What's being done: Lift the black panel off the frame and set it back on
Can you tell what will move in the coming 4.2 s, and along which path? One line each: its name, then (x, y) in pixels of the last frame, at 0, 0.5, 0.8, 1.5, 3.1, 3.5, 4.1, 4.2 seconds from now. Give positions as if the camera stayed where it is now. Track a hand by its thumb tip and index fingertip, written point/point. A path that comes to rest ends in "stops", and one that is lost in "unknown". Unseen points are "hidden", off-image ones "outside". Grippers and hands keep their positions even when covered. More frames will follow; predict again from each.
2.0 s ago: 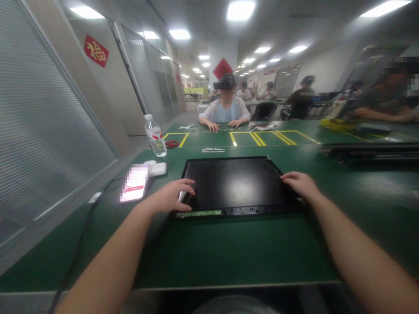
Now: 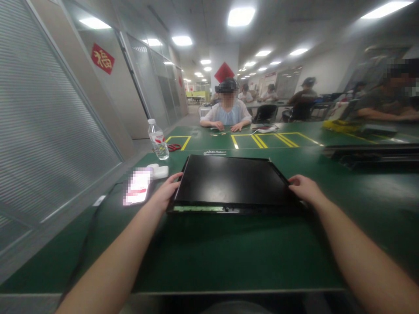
black flat panel: (234, 180) (234, 179) (234, 180) (232, 173) hidden (325, 163) (322, 165) (321, 165)
left hand: (187, 182)/(183, 173) (186, 187)/(191, 176) (185, 186)/(191, 177) (188, 176)/(188, 165) (184, 188)/(184, 184) (181, 194)/(186, 186) stops
right hand: (291, 187)/(288, 183) (290, 188)/(287, 184) (290, 188)/(287, 184) (288, 176)/(285, 181) unknown

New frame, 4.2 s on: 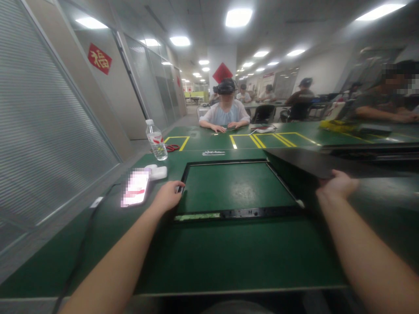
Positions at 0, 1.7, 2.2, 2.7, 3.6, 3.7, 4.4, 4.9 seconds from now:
black flat panel: (319, 164) hidden hidden (250, 169) (223, 173) (223, 173) (229, 177) (229, 179)
left hand: (179, 195)/(185, 188) (180, 192)/(184, 186) (182, 183)/(181, 174) (182, 177)/(185, 177) (174, 174)/(174, 169) (175, 174)/(174, 169) (185, 181)/(180, 176) (184, 183)/(180, 178)

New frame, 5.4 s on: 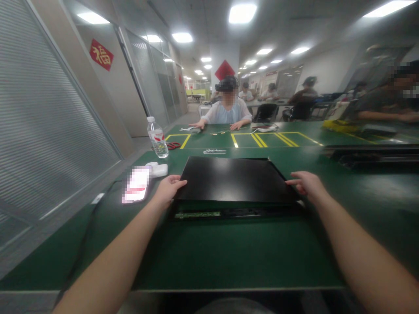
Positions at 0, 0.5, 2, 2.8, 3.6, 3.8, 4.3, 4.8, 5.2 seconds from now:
left hand: (189, 183)/(184, 179) (190, 185)/(184, 181) (192, 185)/(187, 181) (191, 186)/(187, 179) (190, 187)/(187, 182) (190, 188)/(187, 186) stops
right hand: (290, 174)/(291, 174) (287, 177)/(287, 178) (286, 180)/(286, 183) stops

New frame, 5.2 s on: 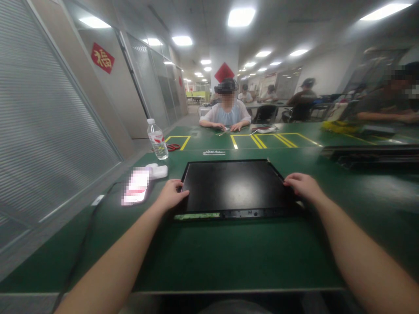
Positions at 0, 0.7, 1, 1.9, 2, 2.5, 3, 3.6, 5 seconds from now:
left hand: (188, 192)/(185, 189) (189, 192)/(186, 186) (188, 194)/(189, 188) (185, 212)/(193, 195) (185, 212)/(194, 195) (185, 211)/(193, 197) (184, 190)/(182, 184) (180, 190)/(178, 194) (183, 182)/(177, 179)

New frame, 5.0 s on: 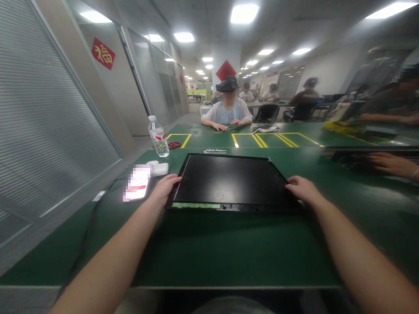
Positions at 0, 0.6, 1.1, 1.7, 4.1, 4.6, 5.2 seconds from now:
black flat panel: (233, 179) (233, 178) (233, 179) (234, 180) (316, 161) (313, 164) (310, 167)
left hand: (183, 180)/(178, 177) (188, 177)/(183, 172) (184, 182)/(187, 176) (193, 183)/(190, 180) (180, 187)/(181, 182) stops
right hand: (287, 186)/(287, 184) (287, 186)/(287, 184) (289, 187)/(286, 184) (288, 186)/(287, 184) (324, 170)/(335, 171) unknown

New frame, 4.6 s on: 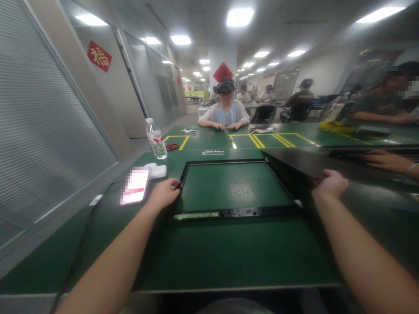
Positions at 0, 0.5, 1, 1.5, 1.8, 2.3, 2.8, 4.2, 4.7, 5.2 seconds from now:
black flat panel: (309, 164) (307, 166) (306, 165) (305, 164) (299, 161) (268, 167) (234, 175) (226, 177) stops
left hand: (179, 191)/(181, 185) (179, 191)/(182, 185) (178, 191)/(181, 185) (180, 190)/(181, 184) (180, 187)/(181, 181) (176, 171)/(181, 173) (177, 176)/(180, 171) (181, 178)/(181, 172) (185, 181)/(185, 174) (188, 182)/(186, 175)

